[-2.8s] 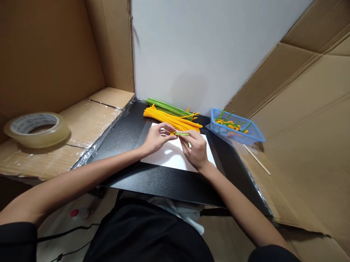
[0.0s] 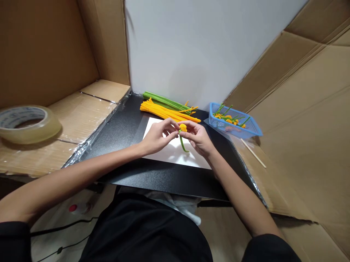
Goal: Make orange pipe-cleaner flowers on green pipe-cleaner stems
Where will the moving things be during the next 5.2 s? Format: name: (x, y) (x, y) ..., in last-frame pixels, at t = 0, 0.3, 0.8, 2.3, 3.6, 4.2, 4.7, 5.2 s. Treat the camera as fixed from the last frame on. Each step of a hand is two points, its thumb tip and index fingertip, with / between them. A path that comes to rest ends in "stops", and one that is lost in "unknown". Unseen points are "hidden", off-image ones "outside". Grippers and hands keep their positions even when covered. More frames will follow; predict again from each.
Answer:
orange pipe-cleaner flower with green stem: (182, 135) (182, 133) (178, 137) (178, 126) (179, 130) (178, 133) (177, 134) (177, 136)
right hand: (179, 134)/(178, 125) (181, 130)/(177, 124) (177, 131)/(172, 129) (178, 129)/(174, 128) (177, 131)/(178, 133) (178, 133)/(175, 133) (178, 132)/(176, 133) (178, 135)/(173, 137)

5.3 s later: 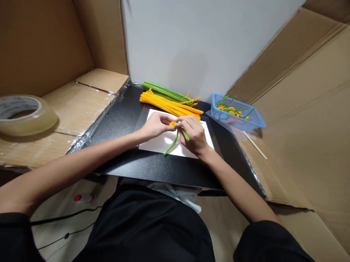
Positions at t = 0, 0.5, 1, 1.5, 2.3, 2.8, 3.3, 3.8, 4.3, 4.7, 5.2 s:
orange pipe-cleaner flower with green stem: (178, 127) (177, 122) (176, 123) (181, 120) (183, 119) (179, 123) (184, 116) (182, 116) (183, 118) (184, 121) (183, 125)
left hand: (182, 130)/(179, 124) (181, 125)/(175, 117) (179, 120)/(175, 116) (177, 123)/(178, 120) (179, 119)/(176, 123) (183, 115)/(177, 121) (180, 112)/(175, 118) (180, 120)/(175, 118) (185, 128)/(182, 118) (184, 131)/(184, 122) (185, 131)/(181, 128)
right hand: (178, 126)/(175, 129) (176, 122)/(176, 120) (175, 123)/(174, 119) (178, 120)/(177, 120) (182, 121)/(180, 123) (183, 122)/(178, 119) (183, 118)/(181, 118) (185, 117)/(185, 117) (184, 120)/(182, 121) (184, 122)/(181, 121) (184, 122)/(179, 122)

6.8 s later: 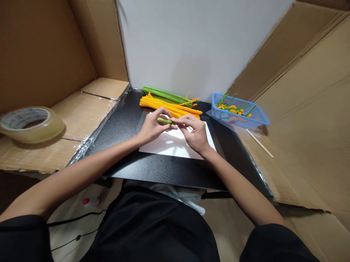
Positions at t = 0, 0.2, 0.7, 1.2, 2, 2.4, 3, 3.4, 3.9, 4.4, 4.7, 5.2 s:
orange pipe-cleaner flower with green stem: (167, 122) (170, 121) (174, 119) (175, 119) (176, 122) (174, 125) (173, 129) (173, 128) (177, 129) (177, 123) (176, 122) (179, 121)
left hand: (178, 128)/(170, 119) (177, 127)/(169, 119) (179, 128)/(173, 121) (178, 129)/(172, 122) (179, 128)/(172, 121) (179, 128)/(174, 123) (177, 130)/(172, 126) (176, 131)/(168, 126) (178, 132)/(173, 127) (178, 129)/(173, 124) stops
right hand: (177, 124)/(170, 120) (175, 126)/(170, 119) (179, 121)/(174, 120) (178, 123)/(175, 121) (179, 121)/(177, 120) (180, 122)/(177, 123) (180, 125)/(175, 126) (176, 128)/(170, 129) (176, 128)/(175, 128) (177, 126)/(176, 123) stops

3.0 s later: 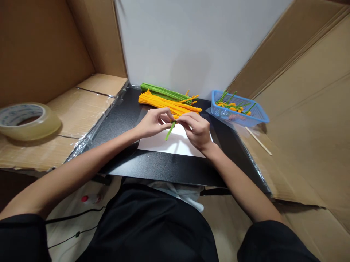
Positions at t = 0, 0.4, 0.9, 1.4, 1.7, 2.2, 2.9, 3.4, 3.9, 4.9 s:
orange pipe-cleaner flower with green stem: (172, 127) (173, 126) (176, 126) (176, 121) (176, 119) (179, 119) (179, 116) (178, 113) (180, 114) (183, 124)
left hand: (177, 127)/(171, 123) (176, 128)/(167, 124) (177, 130)/(173, 125) (178, 126)/(173, 122) (177, 124)/(172, 120) (176, 124)/(175, 120) (177, 122)/(173, 116) (177, 120)/(176, 115) (178, 122)/(177, 115) (178, 124)/(174, 119)
right hand: (179, 122)/(175, 123) (176, 125)/(169, 126) (176, 126)/(174, 126) (177, 123)/(176, 120) (176, 122)/(175, 120) (177, 120)/(177, 118) (179, 120)/(178, 116) (180, 119)/(176, 115) (181, 118)/(179, 119) (180, 122)/(175, 122)

